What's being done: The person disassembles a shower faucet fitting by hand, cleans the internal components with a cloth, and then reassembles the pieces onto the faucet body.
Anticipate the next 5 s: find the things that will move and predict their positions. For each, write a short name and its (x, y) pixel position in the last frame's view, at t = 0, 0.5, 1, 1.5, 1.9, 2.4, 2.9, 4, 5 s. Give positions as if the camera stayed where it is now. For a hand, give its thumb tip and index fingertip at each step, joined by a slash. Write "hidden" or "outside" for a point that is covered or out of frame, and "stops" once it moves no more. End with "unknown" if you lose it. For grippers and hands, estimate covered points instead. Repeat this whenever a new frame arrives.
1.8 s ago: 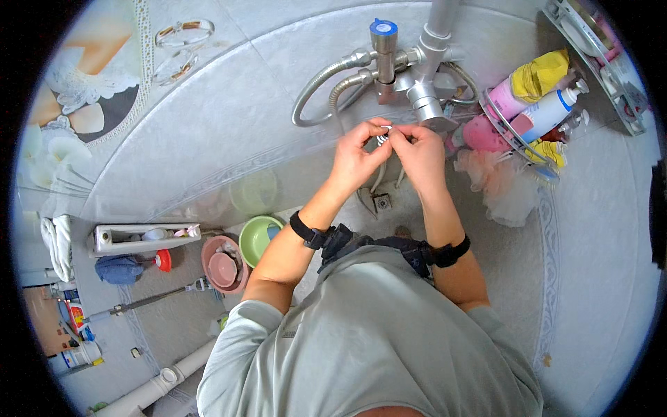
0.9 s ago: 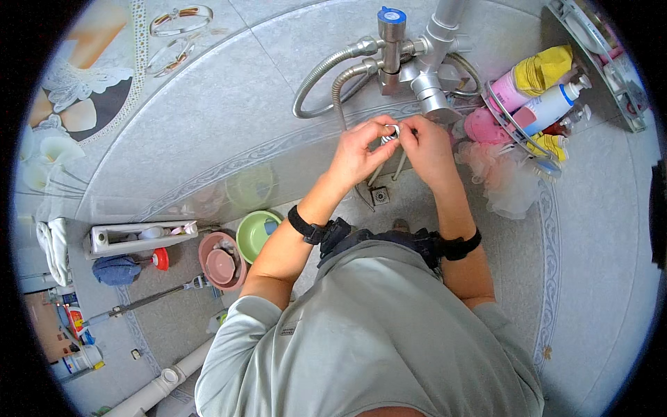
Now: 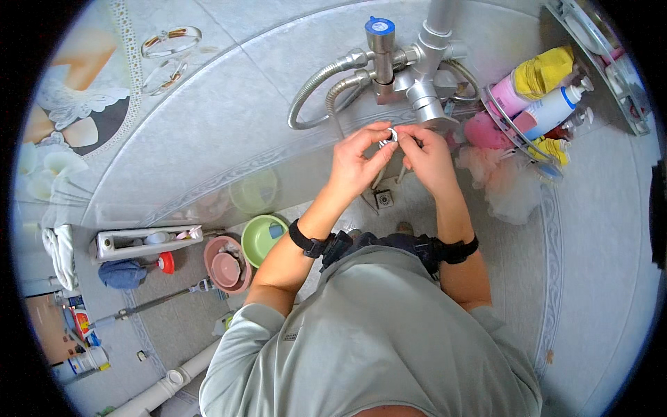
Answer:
white hose with chrome connector nut: (389, 137) (384, 133) (390, 132) (387, 136) (386, 120) stops
white cloth with black print: hidden hidden hidden hidden hidden hidden (269, 364) (278, 348) (262, 326)
small black rubber washer: hidden (381, 130) (383, 127) (381, 129) (369, 119) hidden hidden (302, 336) hidden
small dark rubber gasket: hidden (409, 144) (409, 144) (410, 140) (370, 179) (328, 220) (298, 251) hidden hidden
left hand: (390, 145)/(386, 134) (376, 129)/(380, 121) (378, 129)/(382, 120) (378, 129)/(381, 122) (365, 121)/(374, 119) (345, 168)/(348, 168) (289, 274)/(292, 271) (301, 339)/(302, 338) (276, 299)/(278, 292)
right hand: (400, 136)/(394, 131) (389, 143)/(389, 127) (390, 134)/(388, 124) (393, 132)/(385, 125) (402, 128)/(392, 116) (403, 138)/(398, 127) (299, 252)/(297, 249) (303, 326)/(299, 326) (315, 295)/(299, 281)

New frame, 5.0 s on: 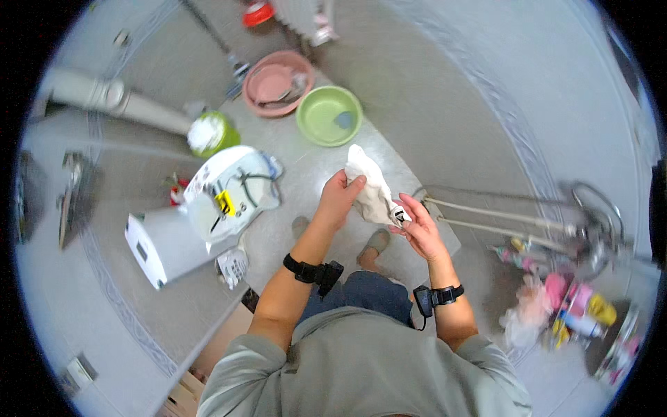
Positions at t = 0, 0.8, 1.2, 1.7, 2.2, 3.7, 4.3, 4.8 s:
white hose with chrome connector nut: (570, 229) (570, 229) (566, 237) (558, 247) (554, 248) (550, 260) stops
white cloth with black print: (373, 190) (565, 283) (589, 270) (580, 277) (591, 279) (567, 257) stops
left hand: (362, 176)/(366, 172) (549, 237)/(557, 214) (557, 242)/(565, 229) (545, 247)/(559, 239) (540, 254)/(554, 244) (545, 266)/(547, 262) stops
right hand: (403, 223)/(401, 195) (531, 276)/(534, 267) (556, 264)/(555, 262) (553, 252)/(552, 250) (560, 252)/(561, 248) (553, 269)/(557, 266) (556, 259)/(552, 265) (556, 261)/(558, 259)

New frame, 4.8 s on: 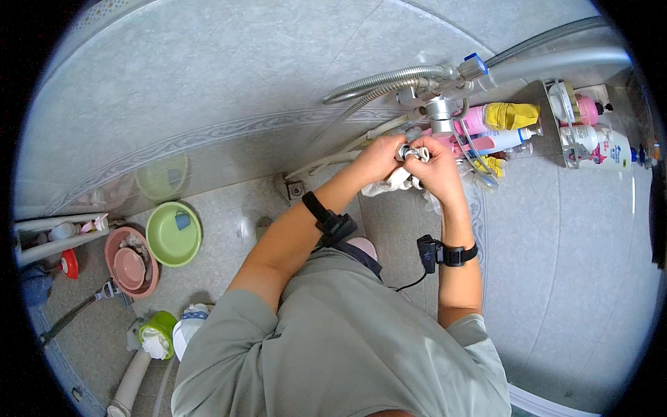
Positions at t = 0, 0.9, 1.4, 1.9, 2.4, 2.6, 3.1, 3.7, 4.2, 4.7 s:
white cloth with black print: (398, 178) (400, 178) (400, 174) (396, 174) (399, 163) stops

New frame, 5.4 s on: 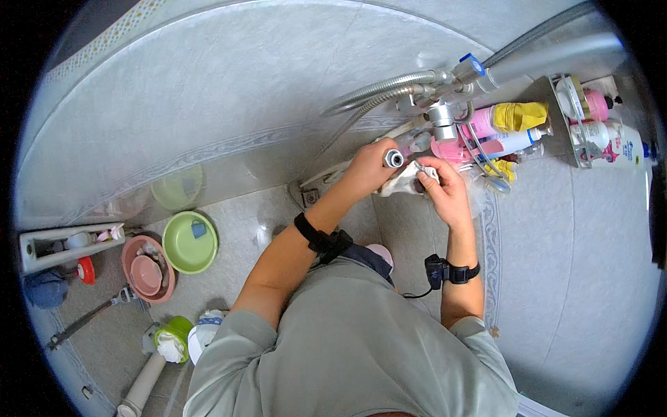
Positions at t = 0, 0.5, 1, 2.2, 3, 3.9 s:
white hose with chrome connector nut: (393, 158) (373, 166) (373, 158) (399, 169) (398, 173) (402, 164)
white cloth with black print: (406, 179) (390, 181) (396, 177) (408, 176) (407, 180) (388, 192)
left hand: (400, 165)/(395, 153) (390, 175)/(381, 159) (393, 167)/(385, 154) (400, 183)/(397, 175) (406, 187)/(406, 177) (411, 172)/(402, 166)
right hand: (417, 174)/(417, 161) (393, 165)/(390, 158) (403, 164)/(403, 153) (399, 173)/(413, 170) (410, 179)/(408, 167) (417, 185)/(417, 187)

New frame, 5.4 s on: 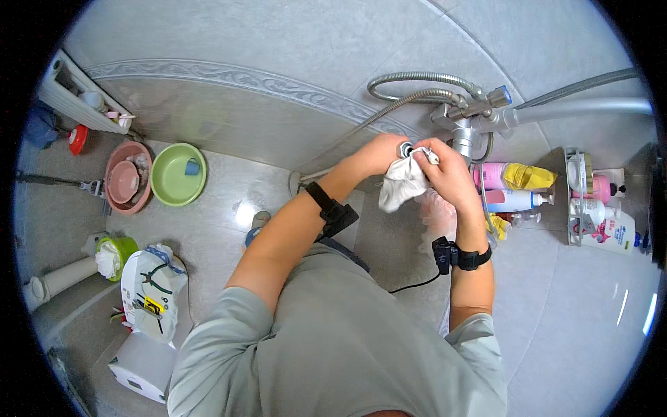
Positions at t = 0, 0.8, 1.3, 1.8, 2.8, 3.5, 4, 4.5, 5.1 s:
white cloth with black print: (404, 179) (406, 166) (404, 169) (401, 169) (403, 172) (413, 164) (403, 168) (410, 159) (397, 177)
left hand: (415, 162)/(406, 154) (414, 162)/(407, 150) (416, 163)/(409, 150) (413, 165)/(409, 152) (413, 159)/(405, 150) (416, 159)/(407, 150) (417, 154)/(410, 145) (414, 151)/(404, 144) (408, 148)/(398, 143)
right hand: (418, 156)/(418, 149) (422, 142)/(418, 134) (414, 149)/(418, 138) (413, 151)/(412, 140) (411, 152)/(417, 145) (418, 157)/(421, 150) (415, 144)/(421, 141) (418, 149)/(419, 143) (410, 165)/(415, 162)

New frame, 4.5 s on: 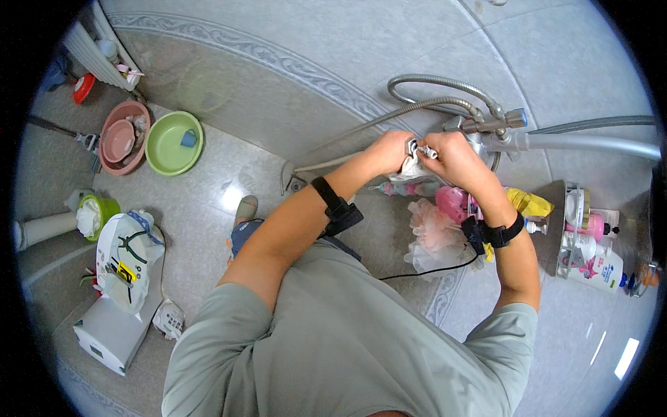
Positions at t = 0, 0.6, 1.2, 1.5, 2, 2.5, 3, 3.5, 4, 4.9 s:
white hose with chrome connector nut: (412, 147) (405, 146) (390, 137) (383, 133) (411, 121) (410, 120) (383, 134) (383, 137) (375, 136) (378, 135)
white cloth with black print: (416, 164) (399, 179) (390, 177) (386, 173) (378, 161) (402, 152) (397, 154) (395, 152) (389, 156) (291, 152)
left hand: (418, 158)/(409, 150) (413, 154)/(404, 147) (406, 149)/(396, 145) (401, 148)/(392, 144) (390, 149)/(387, 142) (398, 141)/(402, 136) (400, 139)/(407, 133) (400, 140)/(404, 134) (400, 137)/(391, 128) (291, 124)/(286, 119)
right hand: (425, 155)/(427, 149) (415, 170)/(419, 168) (406, 172)/(406, 168) (400, 165)/(402, 155) (394, 139)/(398, 134) (411, 127)/(421, 127) (386, 141)/(396, 127) (388, 142)/(396, 130) (376, 147)/(392, 129) (381, 146)/(395, 133)

